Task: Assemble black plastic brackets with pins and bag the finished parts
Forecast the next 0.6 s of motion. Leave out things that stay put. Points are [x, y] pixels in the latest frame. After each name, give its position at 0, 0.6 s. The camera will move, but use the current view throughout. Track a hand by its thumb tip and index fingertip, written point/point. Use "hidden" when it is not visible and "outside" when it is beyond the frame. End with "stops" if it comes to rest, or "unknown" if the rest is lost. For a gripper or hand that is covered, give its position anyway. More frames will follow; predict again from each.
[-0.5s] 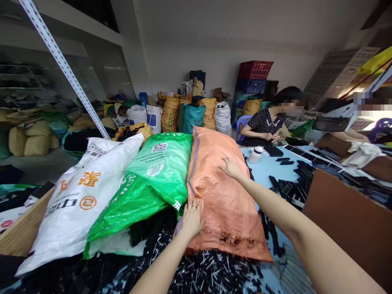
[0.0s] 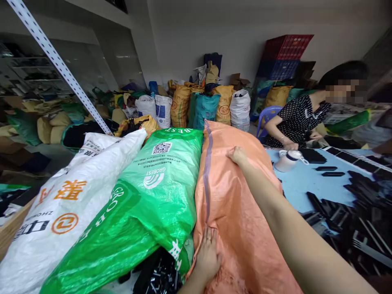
orange woven sack: [242, 208] [235, 204]
left hand: [212, 254]/[207, 230] [213, 238]/[198, 223]

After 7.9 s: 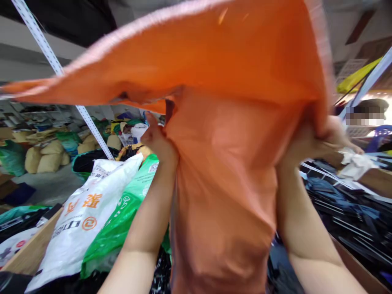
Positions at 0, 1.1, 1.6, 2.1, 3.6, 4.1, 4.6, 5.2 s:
orange woven sack: [224, 147] [208, 180] stops
green woven sack: [132, 208] [132, 208] [111, 214] [104, 224] [128, 231] stops
left hand: [151, 120]/[163, 129] [111, 283]/[106, 275] [74, 272]/[75, 266] [67, 275]/[72, 272] outside unknown
right hand: [281, 112]/[274, 126] [178, 214]/[176, 204] [133, 229]/[137, 222] unknown

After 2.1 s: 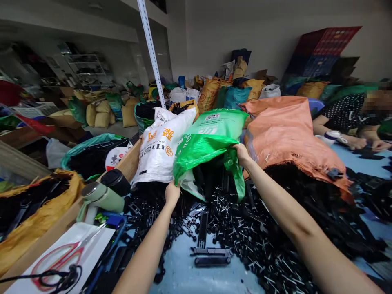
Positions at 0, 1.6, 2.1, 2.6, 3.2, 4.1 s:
green woven sack: [211, 143] [215, 164] stops
left hand: [172, 182]/[172, 182] outside unknown

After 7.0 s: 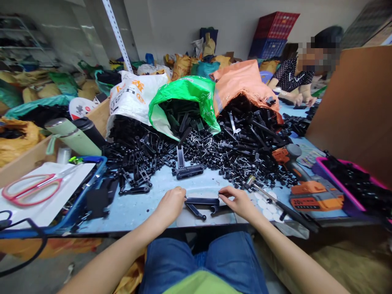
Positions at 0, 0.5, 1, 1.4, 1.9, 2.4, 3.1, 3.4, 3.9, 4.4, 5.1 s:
black plastic bracket bar: [202, 201] [202, 201] [203, 201] [201, 202] [201, 203] [214, 221] [188, 168] stops
black plastic bracket channel: [223, 209] [223, 209] [229, 210] [224, 207] [226, 206] [223, 222] hidden hidden hidden hidden hidden
black plastic bracket bar: hidden hidden hidden hidden hidden hidden [179, 146] [191, 180] [198, 205] [204, 199] [198, 199]
black plastic link arm: hidden hidden hidden hidden hidden hidden hidden hidden [183, 196] [193, 200] [190, 193]
left hand: [175, 197]/[176, 200] [174, 201]/[181, 199] [186, 206]/[189, 196] [208, 213]/[206, 199] [207, 212]/[202, 199] [195, 227]/[203, 202] [168, 172]/[163, 166] [137, 173]/[132, 166] [174, 201]/[179, 192] [183, 204]/[187, 191] [179, 196]/[182, 184]
right hand: [214, 196]/[212, 194] [214, 198]/[210, 197] [214, 210]/[208, 200] [216, 213]/[210, 197] [217, 212]/[217, 201] [202, 191]/[193, 180] [170, 154]/[170, 147] [181, 179]/[180, 174] [192, 212]/[188, 198] [196, 203]/[191, 188] [187, 204]/[186, 185]

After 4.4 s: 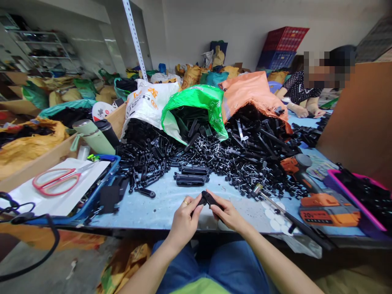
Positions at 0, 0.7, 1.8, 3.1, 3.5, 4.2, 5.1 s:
black plastic bracket bar: [211, 203] [206, 201] [207, 207] [202, 211] [211, 205] [208, 205] [207, 206]
black plastic link arm: [201, 202] [199, 195] hidden hidden [202, 219] [202, 219] hidden
black plastic bracket channel: hidden hidden [218, 201] [227, 219] [231, 213] [233, 214] [229, 212]
left hand: [192, 205]/[195, 193] [187, 197]/[191, 186] [197, 188]/[198, 188] [219, 223]/[210, 207] [212, 167]/[213, 167] [184, 199]/[182, 203] [215, 223]/[213, 202]
right hand: [204, 206]/[198, 190] [195, 206]/[194, 187] [216, 207]/[210, 203] [223, 220]/[226, 217] [226, 210]/[227, 205] [224, 192]/[221, 190] [219, 216]/[215, 202]

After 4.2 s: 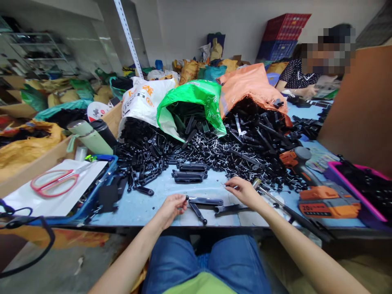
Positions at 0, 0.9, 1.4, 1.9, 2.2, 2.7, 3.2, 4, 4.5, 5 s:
black plastic bracket bar: [205, 201] [205, 202] [208, 202] [214, 234] [196, 193] [190, 183] stops
black plastic bracket channel: [230, 209] [226, 208] [227, 209] [227, 233] hidden hidden hidden hidden hidden hidden
black plastic bracket bar: hidden hidden hidden hidden hidden hidden [205, 188] [205, 202] [202, 212] [203, 207]
black plastic link arm: hidden hidden hidden hidden hidden hidden [190, 181] [196, 191] [196, 208] [195, 224]
black plastic bracket channel: hidden hidden hidden hidden hidden hidden hidden hidden [231, 167] [224, 190]
left hand: [180, 196]/[179, 200] [212, 219]/[210, 198] [207, 215]/[204, 200] [192, 249]/[205, 213] [191, 200]/[190, 186] [157, 169]/[151, 165] [181, 185]/[184, 174] [185, 193]/[188, 183] [193, 212]/[202, 206] [192, 207]/[194, 206]
right hand: [221, 187]/[218, 186] [216, 211]/[212, 198] [219, 213]/[223, 204] [206, 201]/[196, 195] [191, 153]/[190, 151] [175, 142]/[174, 139] [192, 176]/[190, 168] [194, 198]/[191, 183] [237, 165]/[228, 151] [214, 174]/[206, 172]

